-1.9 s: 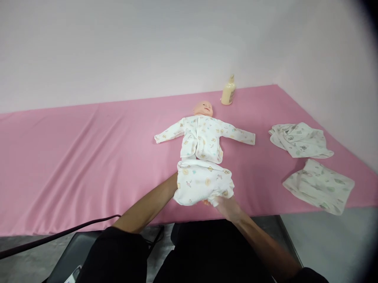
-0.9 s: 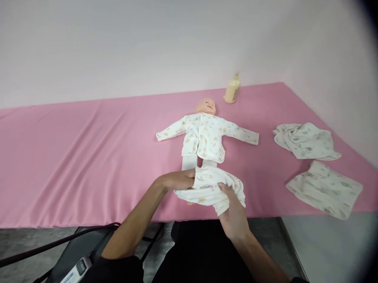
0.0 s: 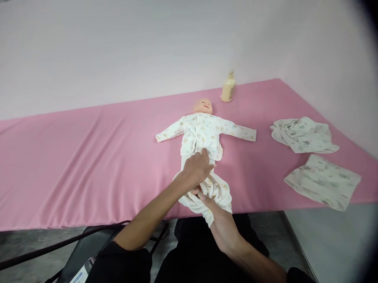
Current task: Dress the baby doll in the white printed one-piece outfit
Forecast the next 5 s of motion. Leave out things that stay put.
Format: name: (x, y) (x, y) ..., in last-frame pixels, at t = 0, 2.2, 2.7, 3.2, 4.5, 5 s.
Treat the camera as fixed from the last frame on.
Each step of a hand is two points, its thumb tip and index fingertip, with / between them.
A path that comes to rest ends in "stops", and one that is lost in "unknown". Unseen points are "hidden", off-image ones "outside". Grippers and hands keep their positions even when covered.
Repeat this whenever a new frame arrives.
white printed baby pants: (211, 194) (206, 210) (207, 210) (209, 209) (227, 201) (223, 198)
left hand: (216, 166)/(208, 159) (221, 167)/(214, 161) (220, 162)/(215, 161) (219, 157)/(216, 160) (221, 167)/(211, 154) (225, 175)/(213, 154)
right hand: (204, 194)/(202, 179) (193, 221)/(187, 216) unknown

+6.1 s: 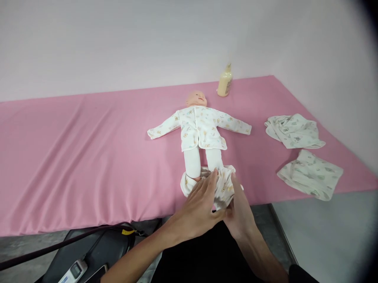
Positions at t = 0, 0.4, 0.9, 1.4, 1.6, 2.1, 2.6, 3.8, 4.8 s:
white printed baby pants: (220, 187) (223, 185) (220, 184) (219, 174) (218, 174) (218, 175) (217, 171) (210, 180) (207, 174)
left hand: (224, 212)/(219, 171) (216, 197)/(217, 169) (214, 187)/(223, 171) (211, 176)/(218, 176) (207, 171)/(216, 165) (211, 171)/(217, 163) (214, 179)/(217, 160) (192, 184)/(189, 181) (184, 164)/(183, 168)
right hand: (233, 176)/(217, 170) (226, 187)/(218, 170) (226, 202)/(221, 181) (231, 197)/(223, 182) (246, 195)/(243, 184) (229, 195)/(230, 162) (226, 180)/(225, 160) (227, 163)/(224, 163) (224, 156)/(223, 158)

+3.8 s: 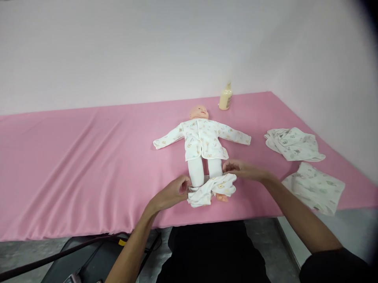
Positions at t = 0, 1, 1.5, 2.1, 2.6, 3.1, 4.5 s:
white printed baby pants: (211, 189) (209, 183) (207, 181) (209, 184) (207, 177) (207, 172) (203, 174)
left hand: (194, 193)/(191, 190) (186, 173)/(186, 177) (182, 153)/(185, 155) (194, 157)/(197, 158) (193, 152)/(192, 157) (191, 173)/(194, 153) (185, 122)/(184, 121)
right hand: (227, 173)/(225, 173) (225, 166)/(224, 168) (204, 153)/(209, 161) (197, 167)/(207, 166) (201, 149)/(205, 153) (205, 145)/(204, 147) (195, 155)/(205, 158)

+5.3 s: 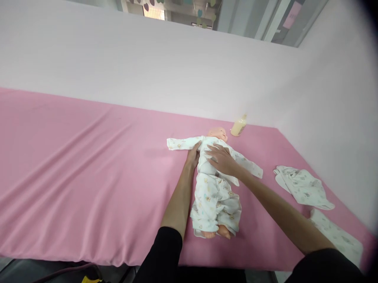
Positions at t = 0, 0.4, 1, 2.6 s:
white printed baby pants: (215, 204) (215, 204) (215, 204) (216, 195)
right hand: (209, 157)/(205, 151) (207, 135)/(207, 137) (234, 178)/(231, 173) (202, 160)/(207, 160)

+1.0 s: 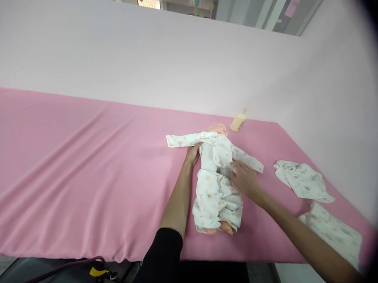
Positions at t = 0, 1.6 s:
white printed baby pants: (216, 201) (217, 193)
right hand: (234, 175)/(231, 170) (202, 157)/(207, 157)

